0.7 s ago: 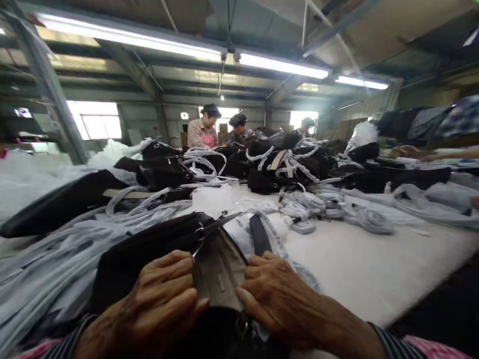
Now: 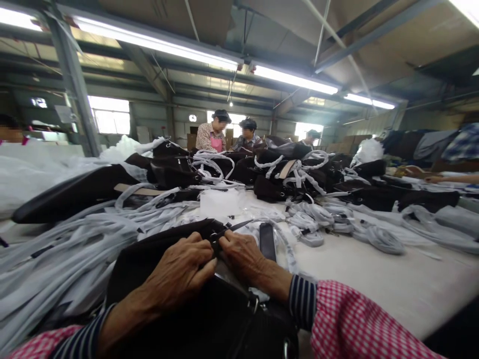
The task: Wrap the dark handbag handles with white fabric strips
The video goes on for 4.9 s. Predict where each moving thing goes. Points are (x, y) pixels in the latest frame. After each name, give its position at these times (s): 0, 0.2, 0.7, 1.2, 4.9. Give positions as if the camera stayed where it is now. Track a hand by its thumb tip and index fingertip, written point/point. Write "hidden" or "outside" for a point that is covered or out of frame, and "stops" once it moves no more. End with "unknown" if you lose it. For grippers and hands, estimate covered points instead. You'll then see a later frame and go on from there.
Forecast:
black handbag: (198, 299) (199, 294) (192, 256) (200, 293) hidden
left hand: (216, 259)/(206, 273) (214, 251)/(204, 266) (216, 245)/(212, 254) (209, 256)/(218, 251) unknown
right hand: (224, 248)/(221, 248) (220, 247)/(222, 247) (224, 246)/(223, 248) (236, 260)/(244, 260) (215, 209)/(214, 212)

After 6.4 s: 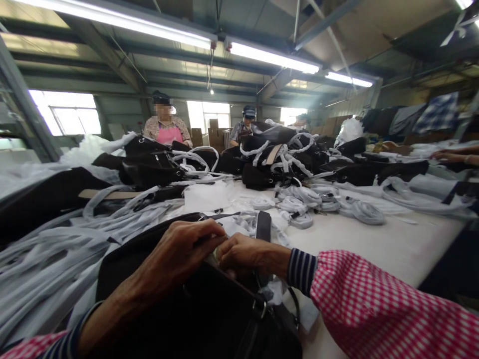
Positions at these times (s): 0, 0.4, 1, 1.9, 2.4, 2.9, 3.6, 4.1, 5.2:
black handbag: (187, 299) (188, 309) (186, 309) (184, 297) (189, 299) (184, 278) (189, 271) (189, 274) (192, 279)
left hand: (224, 239)/(225, 246) (222, 258)/(222, 266) (225, 266)/(220, 275) (227, 274)/(222, 277) (207, 260)/(209, 252) (218, 245)/(207, 252) (223, 236)/(223, 242) (220, 249)/(219, 252) (222, 249)/(221, 254)

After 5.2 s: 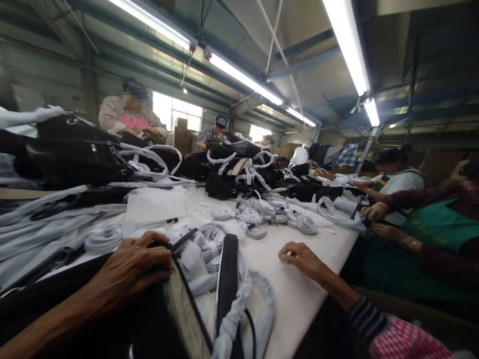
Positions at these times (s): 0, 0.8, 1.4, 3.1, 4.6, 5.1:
black handbag: (116, 314) (117, 306) (117, 304) (136, 306) (136, 307) (125, 329)
coiled white-wrapped strap with metal clip: (251, 215) (251, 215) (256, 212) (276, 250) (283, 247) (280, 244)
right hand: (282, 257)/(282, 261) (263, 228)/(259, 230) (268, 209)/(270, 210) (277, 278)/(279, 281) (306, 280)/(301, 280) (291, 262)/(289, 264)

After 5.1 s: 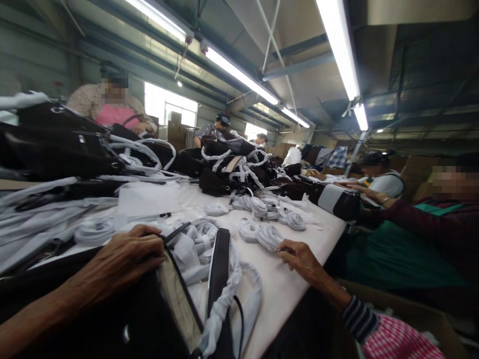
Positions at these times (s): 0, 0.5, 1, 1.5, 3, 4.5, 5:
black handbag: (119, 313) (99, 342) (87, 346) (87, 350) (77, 333) (75, 339) (82, 337)
coiled white-wrapped strap with metal clip: (269, 237) (196, 233) (186, 247) (190, 268) (194, 262) (199, 266) (206, 266)
right hand: (279, 253)/(278, 255) (185, 265)/(186, 271) (173, 272)/(175, 281) (169, 272)/(170, 277) (170, 251)/(170, 256) (163, 248)/(169, 261) (163, 255)/(168, 264)

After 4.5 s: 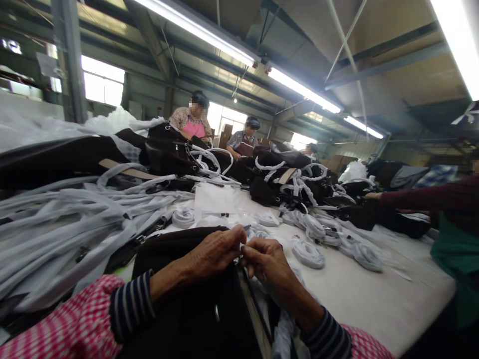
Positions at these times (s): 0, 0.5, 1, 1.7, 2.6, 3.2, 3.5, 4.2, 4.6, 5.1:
black handbag: (195, 299) (197, 299) (215, 280) (211, 283) (209, 285) (211, 297) stops
coiled white-wrapped strap with metal clip: (269, 274) (276, 276) (298, 285) (294, 285) (285, 290) (294, 296) (299, 293) (284, 286) stops
left hand: (243, 252)/(242, 249) (241, 254)/(243, 247) (250, 248)/(237, 246) (247, 250)/(238, 257) (246, 254)/(239, 259) (297, 273)/(276, 263) (306, 284)/(285, 278) (290, 270)/(276, 269) (293, 259)/(277, 267) (289, 258)/(273, 263)
right hand: (241, 247)/(242, 259) (239, 252)/(241, 262) (243, 246)/(246, 253) (247, 246)/(249, 251) (257, 245)/(259, 248) (293, 266)/(305, 273) (302, 261)/(302, 264) (295, 289)/(282, 274) (292, 281)/(282, 277) (287, 278)/(279, 267)

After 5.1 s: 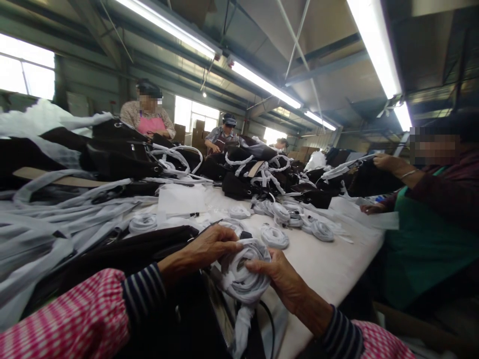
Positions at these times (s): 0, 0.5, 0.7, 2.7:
black handbag: (165, 304) (165, 304) (165, 304) (153, 312)
left hand: (247, 246)/(235, 253) (243, 262)/(243, 252) (243, 261)/(243, 252) (162, 253)/(168, 229)
right hand: (245, 264)/(242, 256) (246, 263)/(242, 250) (246, 264)/(243, 253) (245, 253)/(245, 250)

